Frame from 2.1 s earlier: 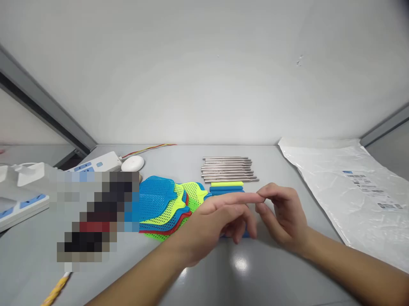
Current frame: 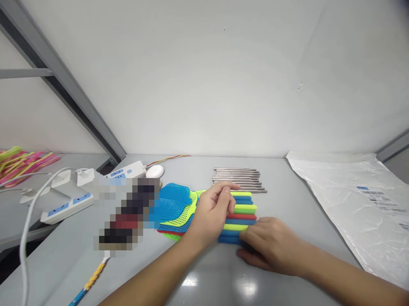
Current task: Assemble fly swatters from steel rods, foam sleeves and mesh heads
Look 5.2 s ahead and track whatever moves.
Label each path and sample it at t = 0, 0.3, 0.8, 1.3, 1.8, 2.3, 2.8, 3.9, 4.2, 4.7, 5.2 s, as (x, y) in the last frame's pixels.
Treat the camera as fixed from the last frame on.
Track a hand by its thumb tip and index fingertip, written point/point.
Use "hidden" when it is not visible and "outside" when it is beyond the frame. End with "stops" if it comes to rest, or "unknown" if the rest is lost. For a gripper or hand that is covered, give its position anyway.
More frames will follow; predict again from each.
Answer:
blue foam sleeve: (235, 240) (236, 241) (245, 237) (257, 219) (261, 215) (257, 213) (257, 211) (232, 222) (233, 234) (230, 236) (226, 231)
telescopic steel rod: (235, 169) (235, 169) (235, 169) (235, 169) (235, 169) (235, 169) (235, 169) (235, 169) (235, 169) (230, 169) (251, 150)
left hand: (231, 186)/(240, 187) (229, 191)/(240, 191) (233, 187)/(243, 188) (233, 203)/(248, 183) (238, 200)/(256, 185) (243, 202)/(256, 187) (250, 203)/(250, 187) (237, 194)/(244, 209) (246, 205)/(249, 224) (249, 210)/(239, 229) (236, 196)/(242, 216)
right hand: (243, 252)/(250, 249) (242, 246)/(251, 249) (249, 241)/(253, 238) (258, 222)/(267, 228) (261, 219)/(269, 229) (260, 219)/(264, 220) (259, 220)/(264, 223) (256, 192)/(254, 198) (250, 165)/(251, 170) (233, 169)/(234, 171) (256, 156)/(260, 155)

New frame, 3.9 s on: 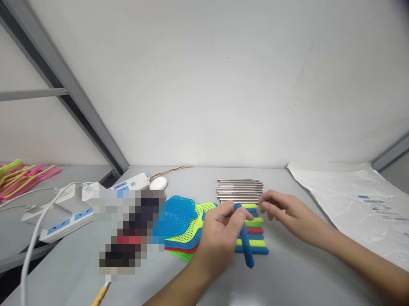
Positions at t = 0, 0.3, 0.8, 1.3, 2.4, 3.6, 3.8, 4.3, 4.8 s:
blue foam sleeve: (245, 237) (250, 249) (249, 251) (244, 243) (254, 238) (253, 235) (242, 235) (226, 233) (228, 233)
telescopic steel rod: (238, 180) (238, 180) (234, 180) (254, 162) (282, 219) (277, 211) (271, 214) (262, 233) (262, 233)
left hand: (246, 207)/(253, 222) (256, 219)/(260, 238) (259, 223)/(250, 244) (246, 209)/(253, 230) (265, 236)/(274, 244) (269, 233)/(275, 238) (251, 209)/(258, 212) (207, 180)/(221, 189) (208, 181)/(225, 193)
right hand: (263, 204)/(261, 211) (254, 176)/(255, 181) (237, 180)/(238, 182) (260, 168)/(263, 166) (282, 201)/(297, 211) (290, 201)/(282, 193) (282, 211)/(280, 204) (270, 235)/(268, 233) (266, 238)/(264, 238)

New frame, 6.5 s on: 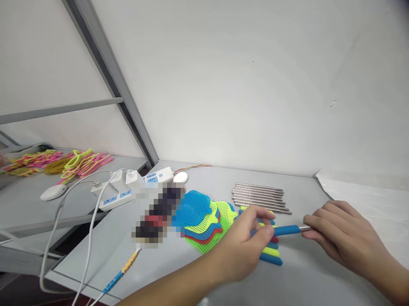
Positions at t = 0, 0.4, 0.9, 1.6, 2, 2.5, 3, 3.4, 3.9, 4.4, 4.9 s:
blue foam sleeve: (276, 231) (296, 244) (298, 252) (273, 265) (259, 274) (253, 258) (254, 260) (257, 254) (257, 256) (257, 254) (257, 252)
telescopic steel rod: (307, 228) (328, 231) (326, 234) (291, 242) (269, 234) (252, 215) (258, 212) (265, 214) (269, 218) (270, 221) (274, 223)
blue mesh swatter head: (193, 208) (193, 208) (193, 208) (193, 208) (193, 208) (194, 204) (270, 170) (283, 177) (286, 177) (285, 181) (297, 189)
left hand: (276, 225)/(276, 221) (290, 256)/(270, 266) (290, 265)/(265, 275) (290, 257)/(285, 273) (273, 239)/(274, 256) (255, 218)/(260, 231) (253, 215)/(266, 234) (262, 218)/(271, 238) (265, 223)/(273, 242) (270, 225)/(272, 247) (269, 225)/(273, 249)
right hand: (302, 231)/(305, 228) (327, 217)/(337, 233) (323, 216)/(334, 235) (283, 224)/(273, 212) (202, 198)/(213, 195) (202, 197)/(213, 196) (277, 178)/(276, 179) (291, 187)/(282, 186) (294, 189)/(286, 186) (294, 194)/(287, 190) (294, 191)/(285, 203)

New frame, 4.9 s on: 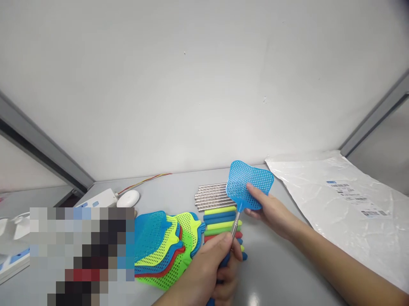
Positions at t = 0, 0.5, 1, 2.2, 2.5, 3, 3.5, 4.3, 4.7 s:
blue foam sleeve: (221, 268) (220, 270) (217, 275) (232, 244) (233, 242) (234, 236) (232, 238) (278, 294) (285, 301)
telescopic steel rod: (235, 226) (234, 226) (234, 224) (206, 223) (207, 224) (204, 223) (188, 223) (216, 234) (193, 229)
blue mesh swatter head: (249, 184) (249, 185) (246, 184) (160, 186) (155, 195) (150, 203) (106, 197) (166, 199) (108, 184)
left hand: (229, 231)/(236, 255) (232, 229)/(231, 257) (229, 230)/(235, 254) (190, 214)/(207, 203) (188, 211)/(205, 203) (176, 212)/(196, 211) (139, 204)/(163, 204) (208, 222)/(223, 236) (159, 201)/(175, 217)
right hand: (247, 187)/(242, 200) (241, 195)/(239, 201) (244, 191)/(247, 210) (223, 242)/(222, 245) (221, 241)/(221, 245) (222, 240)/(224, 243) (223, 242)/(231, 251) (219, 238)/(236, 264) (217, 242)/(235, 270)

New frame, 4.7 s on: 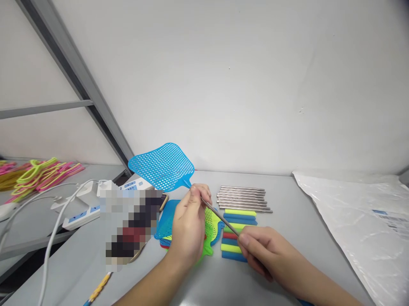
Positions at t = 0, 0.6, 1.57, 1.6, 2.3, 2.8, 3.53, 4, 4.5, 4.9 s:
telescopic steel rod: (220, 217) (222, 211) (209, 206) (209, 206) (203, 199) (197, 197) (194, 185) (190, 187) (189, 188) (193, 186)
blue mesh swatter head: (164, 167) (170, 162) (135, 148) (135, 148) (123, 151) (106, 146) (98, 123) (80, 128) (74, 130) (70, 134)
left hand: (197, 187)/(208, 203) (237, 219)/(249, 234) (199, 192)/(210, 205) (198, 190)/(209, 203) (181, 182)/(194, 190) (239, 218)/(247, 226) (213, 195)/(223, 202) (183, 178)/(191, 185) (169, 171)/(177, 178) (163, 168)/(170, 175)
right hand: (239, 233)/(253, 262) (243, 234)/(256, 258) (242, 233)/(259, 256) (242, 233)/(259, 255) (253, 231)/(265, 250) (251, 234)/(259, 252) (254, 228)/(266, 247) (262, 231)/(272, 248) (273, 234)/(274, 248) (291, 228)/(309, 245)

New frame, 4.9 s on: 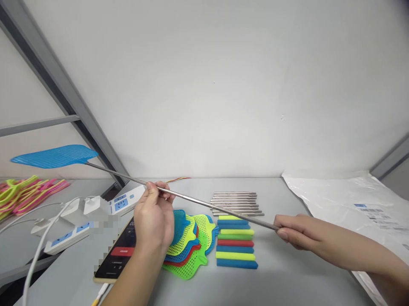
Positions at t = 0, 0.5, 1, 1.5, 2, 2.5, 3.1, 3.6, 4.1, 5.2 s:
blue foam sleeve: hidden hidden (319, 204) (320, 197) (320, 199) (331, 199) (332, 200) (323, 201) (315, 204) (284, 231)
telescopic steel rod: (184, 196) (192, 193) (199, 191) (214, 190) (203, 188) (230, 192) (233, 191) (242, 193) (229, 195) (235, 215)
blue mesh swatter head: (56, 156) (90, 150) (71, 179) (76, 183) (67, 177) (90, 181) (105, 180) (139, 182) (121, 188) (167, 191)
left hand: (153, 181)/(161, 187) (159, 179)/(168, 181) (154, 182)/(170, 175) (163, 183)/(174, 185) (169, 182)/(178, 183) (128, 179)/(148, 173) (140, 178)/(155, 181) (167, 183)/(181, 174) (138, 187)/(156, 182) (188, 198)/(203, 193)
right hand: (279, 230)/(297, 245) (317, 234)/(323, 249) (314, 203)/(307, 205) (306, 198)/(313, 198) (308, 200)/(311, 199) (319, 199)/(323, 198) (318, 200)/(322, 200) (312, 201)/(316, 201) (305, 205)/(305, 203) (272, 230)/(267, 227)

